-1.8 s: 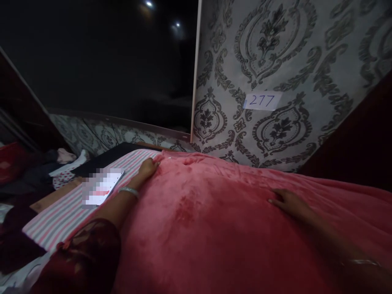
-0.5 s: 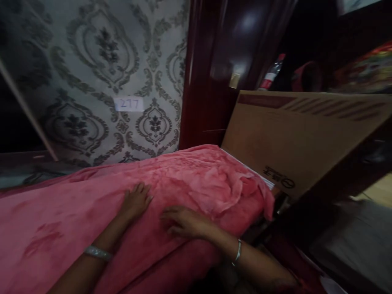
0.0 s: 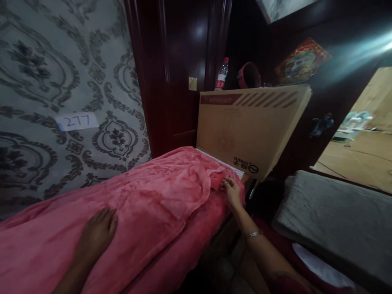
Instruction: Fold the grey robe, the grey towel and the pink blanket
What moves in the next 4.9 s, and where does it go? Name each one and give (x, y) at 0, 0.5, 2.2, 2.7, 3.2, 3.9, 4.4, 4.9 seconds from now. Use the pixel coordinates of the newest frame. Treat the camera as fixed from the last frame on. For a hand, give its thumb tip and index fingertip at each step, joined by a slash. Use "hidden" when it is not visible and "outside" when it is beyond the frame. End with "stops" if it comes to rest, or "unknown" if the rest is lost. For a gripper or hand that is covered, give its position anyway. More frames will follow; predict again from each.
pink fleece blanket: (129, 220) (137, 208) (143, 201) (147, 211) (152, 212) (111, 254) (111, 250) (112, 248)
right hand: (223, 178)/(222, 176) (212, 164)/(210, 160) (255, 175)/(242, 170) (222, 184)/(225, 189) (239, 196)/(235, 197) (200, 220)/(198, 200) (201, 227)/(197, 210) (201, 240)/(195, 227)

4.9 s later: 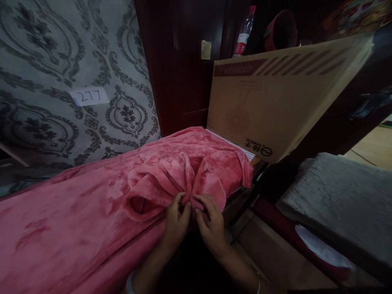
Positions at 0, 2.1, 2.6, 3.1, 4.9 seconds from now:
pink fleece blanket: (122, 204) (127, 191) (122, 201) (120, 207) (110, 209)
left hand: (192, 202)/(192, 199) (198, 203)/(195, 195) (213, 214)/(219, 212) (126, 185)/(129, 178) unknown
right hand: (199, 207)/(195, 196) (206, 136)/(205, 140) (195, 183)/(196, 163) (246, 115)/(235, 112) (206, 183)/(186, 177)

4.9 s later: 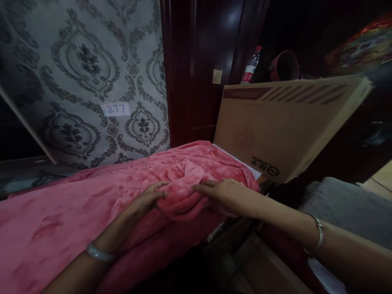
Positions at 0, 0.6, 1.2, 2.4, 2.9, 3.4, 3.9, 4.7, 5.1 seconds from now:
pink fleece blanket: (126, 208) (145, 205) (193, 175) (186, 184) (179, 181) (167, 190) (167, 186) (161, 183) (163, 180)
right hand: (212, 195)/(194, 187) (239, 140)/(230, 140) (241, 128)/(241, 128) unknown

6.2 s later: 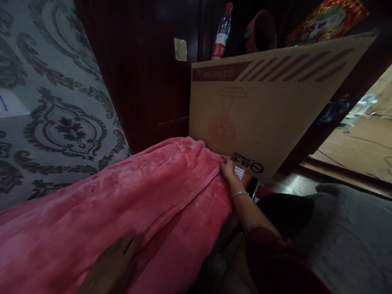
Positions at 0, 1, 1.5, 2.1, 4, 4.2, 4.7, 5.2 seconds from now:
pink fleece blanket: (126, 212) (132, 207) (130, 210) (139, 201) (179, 190) (170, 197) (167, 196) (174, 191)
left hand: (134, 252)/(142, 239) (137, 245)/(137, 237) (136, 263)/(150, 240) (172, 192)/(171, 195) (181, 142)/(178, 146) (172, 148)/(167, 153) (166, 151)/(161, 154) unknown
right hand: (222, 161)/(221, 155) (221, 162)/(224, 156) (235, 169)/(236, 162) (219, 165)/(225, 153) (211, 172)/(216, 163) (212, 170)/(217, 163) (228, 165)/(224, 162) (221, 166)/(219, 164)

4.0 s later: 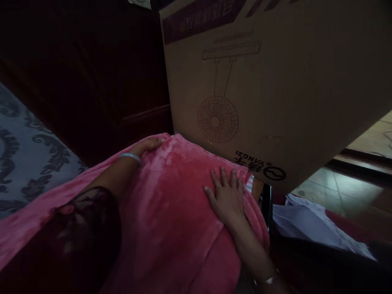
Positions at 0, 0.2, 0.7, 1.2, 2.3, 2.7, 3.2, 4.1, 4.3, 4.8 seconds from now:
pink fleece blanket: (159, 220) (143, 238) (136, 242) (146, 234) outside outside hidden hidden hidden hidden
left hand: (161, 143)/(158, 150) (148, 154)/(142, 161) (137, 160)/(133, 163) unknown
right hand: (206, 186)/(212, 171) (207, 184)/(213, 170) (232, 178)/(223, 172) (219, 179)/(217, 174) (223, 184)/(220, 182) (221, 190)/(217, 188) outside unknown

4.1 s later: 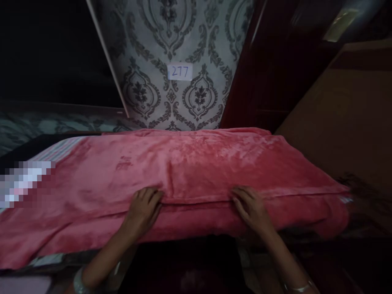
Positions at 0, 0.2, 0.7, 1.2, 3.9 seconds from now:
pink fleece blanket: (175, 176) (180, 178) (176, 181) (164, 180) (160, 176)
left hand: (159, 201)/(164, 194) (142, 204)/(147, 198) (136, 215)/(143, 208) (3, 229)/(8, 224) (1, 214)/(0, 225)
right hand: (235, 197)/(229, 191) (209, 200)/(204, 193) (199, 199)/(194, 197) (176, 213)/(171, 206) (123, 221)/(117, 217)

